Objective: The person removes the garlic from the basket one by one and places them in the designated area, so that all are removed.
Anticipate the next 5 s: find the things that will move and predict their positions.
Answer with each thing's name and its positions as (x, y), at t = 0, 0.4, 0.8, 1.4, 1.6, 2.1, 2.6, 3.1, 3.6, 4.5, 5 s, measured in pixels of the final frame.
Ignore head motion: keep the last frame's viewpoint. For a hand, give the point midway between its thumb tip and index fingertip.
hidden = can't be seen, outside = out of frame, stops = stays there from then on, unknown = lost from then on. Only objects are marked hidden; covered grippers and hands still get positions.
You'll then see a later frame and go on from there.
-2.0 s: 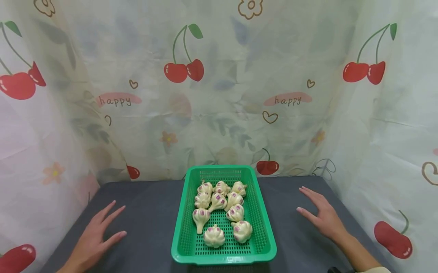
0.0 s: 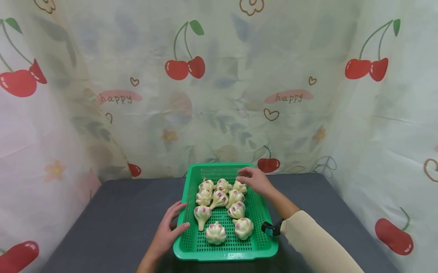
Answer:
white garlic bulb with purple marks: (219, 199) (219, 199) (219, 199) (217, 198) (217, 198) (217, 199) (223, 194) (234, 190) (249, 183) (272, 177) (277, 181)
right hand: (236, 175) (225, 179) (217, 185) (216, 193) (216, 195) (216, 195) (221, 191) (233, 187) (248, 182) (272, 175) (276, 179)

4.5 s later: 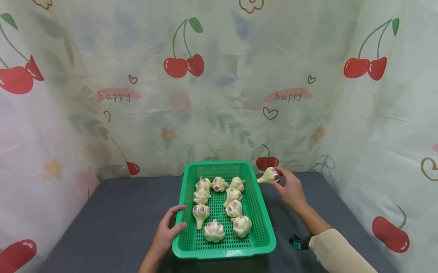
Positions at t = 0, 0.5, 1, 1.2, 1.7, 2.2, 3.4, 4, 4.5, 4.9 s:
white garlic bulb with purple marks: (270, 175) (275, 179) (276, 182) (275, 182) (272, 180) (274, 184) stops
right hand: (271, 173) (275, 178) (275, 180) (274, 179) (271, 178) (275, 174) (260, 157) (245, 158) (234, 165) (228, 174)

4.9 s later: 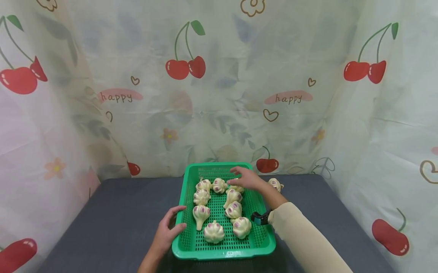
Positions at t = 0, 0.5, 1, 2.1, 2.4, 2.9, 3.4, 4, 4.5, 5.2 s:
white garlic bulb with purple marks: (233, 196) (233, 196) (231, 197) (231, 195) (233, 194) (237, 189) (245, 183) (261, 180) (274, 178) (290, 181)
right hand: (228, 175) (224, 186) (226, 192) (228, 191) (230, 189) (235, 185) (244, 179) (260, 175) (273, 174) (288, 177)

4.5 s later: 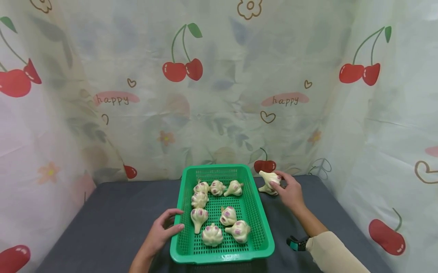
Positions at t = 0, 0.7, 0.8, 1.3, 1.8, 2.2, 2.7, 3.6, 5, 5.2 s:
white garlic bulb with purple marks: (272, 180) (288, 182) (289, 183) (292, 187) stops
right hand: (271, 175) (285, 178) (287, 179) (288, 183) (287, 182) (291, 183) (292, 177) (270, 168) (223, 181) (219, 188)

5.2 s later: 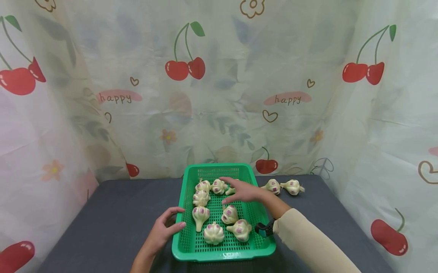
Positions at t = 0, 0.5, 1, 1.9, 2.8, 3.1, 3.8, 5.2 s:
white garlic bulb with purple marks: (230, 215) (230, 215) (230, 216) (234, 196) (254, 181) (263, 180) (276, 186) (279, 203)
right hand: (221, 187) (219, 204) (224, 211) (231, 192) (253, 178) (262, 177) (277, 184) (279, 195)

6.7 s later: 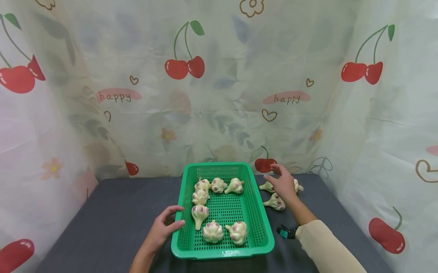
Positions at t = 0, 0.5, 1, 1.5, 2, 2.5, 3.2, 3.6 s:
white garlic bulb with purple marks: (235, 186) (235, 186) (235, 186) (235, 186) (231, 193) (229, 194) (228, 199) (229, 194)
right hand: (266, 169) (250, 162) (233, 167) (227, 175) (225, 187) (223, 191) (222, 194) (225, 189)

